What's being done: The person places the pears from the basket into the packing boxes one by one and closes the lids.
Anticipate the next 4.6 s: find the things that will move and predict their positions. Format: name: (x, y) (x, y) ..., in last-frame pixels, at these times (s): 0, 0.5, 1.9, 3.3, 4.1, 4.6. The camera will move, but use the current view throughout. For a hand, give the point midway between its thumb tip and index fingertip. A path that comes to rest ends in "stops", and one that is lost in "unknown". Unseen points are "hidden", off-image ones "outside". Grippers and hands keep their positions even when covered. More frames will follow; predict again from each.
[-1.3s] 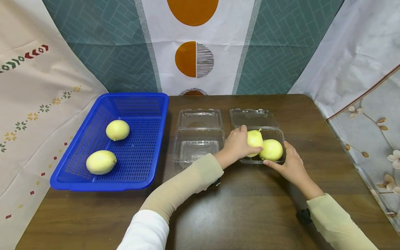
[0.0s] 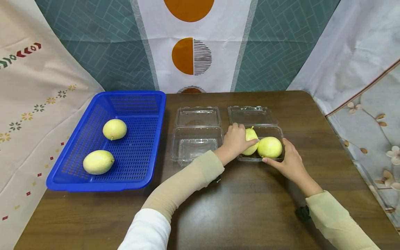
left hand: (249, 136) (243, 127) (233, 113) (230, 109) (229, 104) (230, 102)
right hand: (273, 149) (272, 149) (285, 119) (286, 114) (289, 110) (288, 110)

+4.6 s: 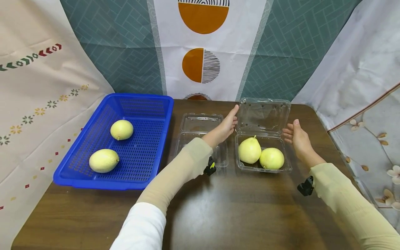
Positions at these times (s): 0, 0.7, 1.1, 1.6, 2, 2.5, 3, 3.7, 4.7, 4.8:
clear plastic clamshell box: (262, 138) (264, 138) (265, 139) (266, 144) (266, 146) (266, 148) (265, 149) stops
right hand: (292, 122) (293, 122) (295, 123) (297, 127) (297, 129) (296, 131) (297, 139) (296, 150) (294, 159) (293, 160)

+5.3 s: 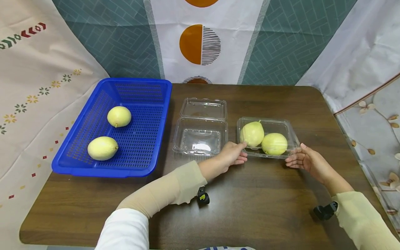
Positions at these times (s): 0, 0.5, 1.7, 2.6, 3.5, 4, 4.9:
clear plastic clamshell box: (267, 138) (266, 139) (266, 139) (270, 139) (276, 139) stops
left hand: (245, 148) (244, 151) (245, 153) (249, 154) (256, 155) (252, 158) (217, 138)
right hand: (294, 150) (293, 154) (291, 158) (297, 159) (304, 159) (311, 148) (305, 130)

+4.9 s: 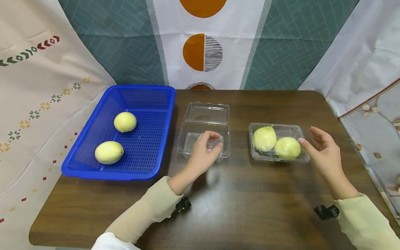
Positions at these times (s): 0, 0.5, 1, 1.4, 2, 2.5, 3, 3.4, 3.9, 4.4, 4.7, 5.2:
clear plastic clamshell box: (205, 130) (205, 130) (205, 130) (205, 130) (207, 131) (210, 132) (213, 133) stops
left hand: (219, 141) (198, 138) (185, 137) (182, 139) (185, 144) (190, 146) (193, 147) (193, 148) (193, 148) (192, 145) (196, 143) (179, 124)
right hand: (306, 133) (277, 129) (244, 137) (231, 146) (225, 152) (230, 152) stops

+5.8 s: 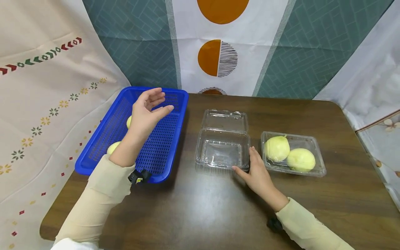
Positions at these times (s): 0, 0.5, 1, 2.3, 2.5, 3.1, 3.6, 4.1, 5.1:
yellow pear: (133, 123) (133, 123) (133, 123) (138, 124) (138, 124) (137, 123) (137, 112) (135, 105) (153, 96)
left hand: (164, 99) (149, 95) (141, 102) (137, 120) (137, 122) (137, 121) (136, 110) (134, 102) (152, 93)

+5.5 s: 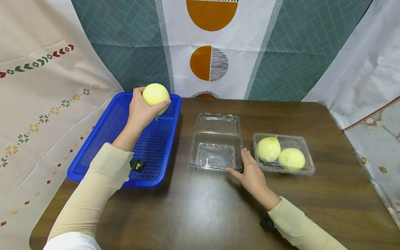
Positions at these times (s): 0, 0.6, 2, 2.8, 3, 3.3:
yellow pear: (156, 98) (175, 103) (214, 130) (223, 140) (225, 142) (225, 143)
left hand: (154, 95) (174, 100) (214, 128) (224, 137) (225, 139) (226, 140)

